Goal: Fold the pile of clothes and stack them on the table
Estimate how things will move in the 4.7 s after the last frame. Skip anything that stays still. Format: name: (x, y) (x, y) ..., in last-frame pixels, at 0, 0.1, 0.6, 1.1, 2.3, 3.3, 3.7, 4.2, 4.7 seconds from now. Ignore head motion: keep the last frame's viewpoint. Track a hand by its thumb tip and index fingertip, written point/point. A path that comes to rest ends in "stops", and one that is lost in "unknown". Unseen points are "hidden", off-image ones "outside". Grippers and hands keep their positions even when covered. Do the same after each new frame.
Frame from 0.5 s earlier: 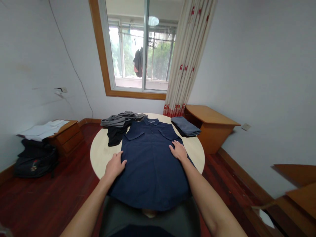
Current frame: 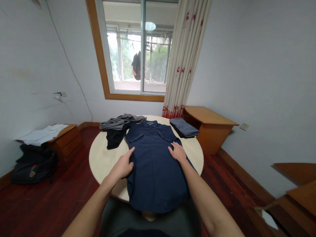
navy blue collared shirt: (153, 160) (157, 160) (159, 159) (159, 160) (158, 154) (155, 155) (154, 151) stops
left hand: (131, 164)/(134, 148) (142, 165)/(146, 150) (157, 187)/(162, 171) (147, 203)/(148, 194) (138, 126)/(135, 127) (148, 131)/(145, 127) (147, 127)/(145, 124) (138, 122)/(140, 120) (134, 122)/(132, 118)
right hand: (169, 147)/(171, 143) (169, 147)/(171, 143) (169, 147)/(171, 143) (169, 147)/(171, 143) (148, 164)/(145, 164) (157, 141)/(158, 136) (156, 133)/(159, 130) stops

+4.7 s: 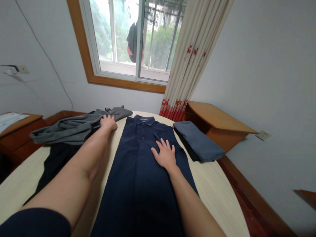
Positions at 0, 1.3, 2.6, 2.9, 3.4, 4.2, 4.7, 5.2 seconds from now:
navy blue collared shirt: (144, 165) (144, 165) (150, 184) (150, 189) (148, 206) (146, 204) stops
left hand: (117, 124)/(114, 117) (131, 172)/(130, 157) outside outside outside (120, 213)/(125, 196) (138, 149)/(134, 139) (138, 182)/(135, 164)
right hand: (152, 148)/(157, 141) (148, 160)/(150, 152) outside outside outside (139, 204)/(141, 184) (142, 205)/(141, 186) (142, 204)/(141, 187)

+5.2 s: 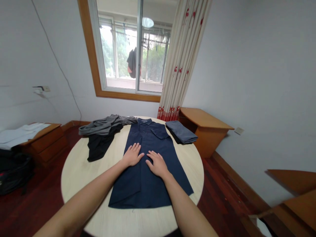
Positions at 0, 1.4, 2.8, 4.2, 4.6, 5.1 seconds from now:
navy blue collared shirt: (148, 155) (142, 153) (142, 149) (145, 154) stops
left hand: (143, 154)/(141, 146) (150, 171)/(157, 162) (156, 186)/(155, 184) (157, 183)/(162, 177) (144, 157)/(148, 156) (130, 161)/(135, 158)
right hand: (146, 161)/(145, 155) (155, 179)/(153, 172) (146, 132)/(146, 129) (151, 125)/(152, 124) (150, 155)/(149, 145) (162, 192)/(155, 175)

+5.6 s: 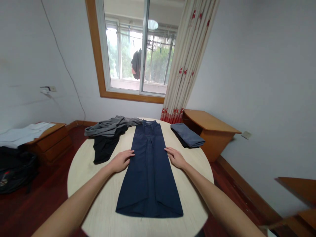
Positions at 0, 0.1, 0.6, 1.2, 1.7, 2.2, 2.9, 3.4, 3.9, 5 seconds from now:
navy blue collared shirt: (149, 158) (149, 158) (150, 159) (150, 187) (147, 159) (148, 167) (147, 165) (148, 163) stops
left hand: (129, 161)/(135, 156) (130, 155)/(136, 152) (136, 163)/(139, 161) (126, 211)/(136, 216) (131, 153)/(127, 151) (128, 189)/(126, 180) (135, 136)/(132, 132) (141, 148)/(141, 143) (136, 183)/(137, 168) (132, 143)/(131, 139)
right hand: (169, 155)/(164, 149) (168, 153)/(163, 147) (164, 163)/(162, 157) (180, 217)/(177, 219) (165, 155)/(168, 159) (171, 188)/(176, 181) (162, 141)/(158, 138) (154, 150)/(155, 143) (160, 174)/(160, 163) (167, 145)/(168, 141)

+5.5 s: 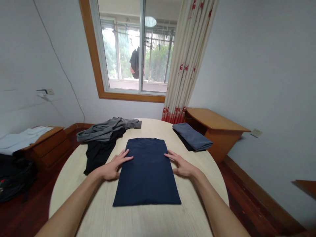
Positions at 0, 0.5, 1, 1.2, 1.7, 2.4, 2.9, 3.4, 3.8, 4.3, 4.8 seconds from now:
navy blue collared shirt: (147, 169) (148, 166) (147, 155) (146, 156) (147, 158) (148, 158) (148, 169) (147, 167) (149, 164) stops
left hand: (123, 174)/(132, 157) (130, 169)/(135, 169) unknown
right hand: (172, 171)/(165, 155) (171, 167)/(166, 168) (167, 155)/(166, 153) (166, 157)/(167, 151) (168, 165)/(175, 163) (167, 164)/(175, 167) (169, 164)/(174, 167) (165, 159)/(162, 151) (165, 155)/(165, 145) (156, 155)/(155, 146) (155, 156)/(158, 148)

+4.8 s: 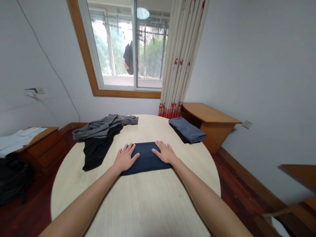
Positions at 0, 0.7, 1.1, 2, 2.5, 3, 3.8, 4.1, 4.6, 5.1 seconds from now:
navy blue collared shirt: (146, 157) (144, 154) (138, 160) (140, 169) hidden hidden (187, 128) stops
gray garment: (102, 126) (102, 126) (102, 126) (102, 126) (102, 126) (102, 126) (102, 126) (102, 126) (102, 126) (130, 133)
left hand: (139, 154)/(135, 145) (130, 156)/(133, 147) (133, 150)/(129, 142) (132, 144)/(135, 141) (136, 147)/(137, 146) (138, 150)/(140, 149) (136, 151)/(137, 154) (107, 139)/(103, 134) (104, 140)/(106, 139) (147, 166)/(157, 162)
right hand: (152, 150)/(155, 142) (154, 155)/(157, 156) (152, 153)/(150, 148) (153, 150)/(149, 148) unknown

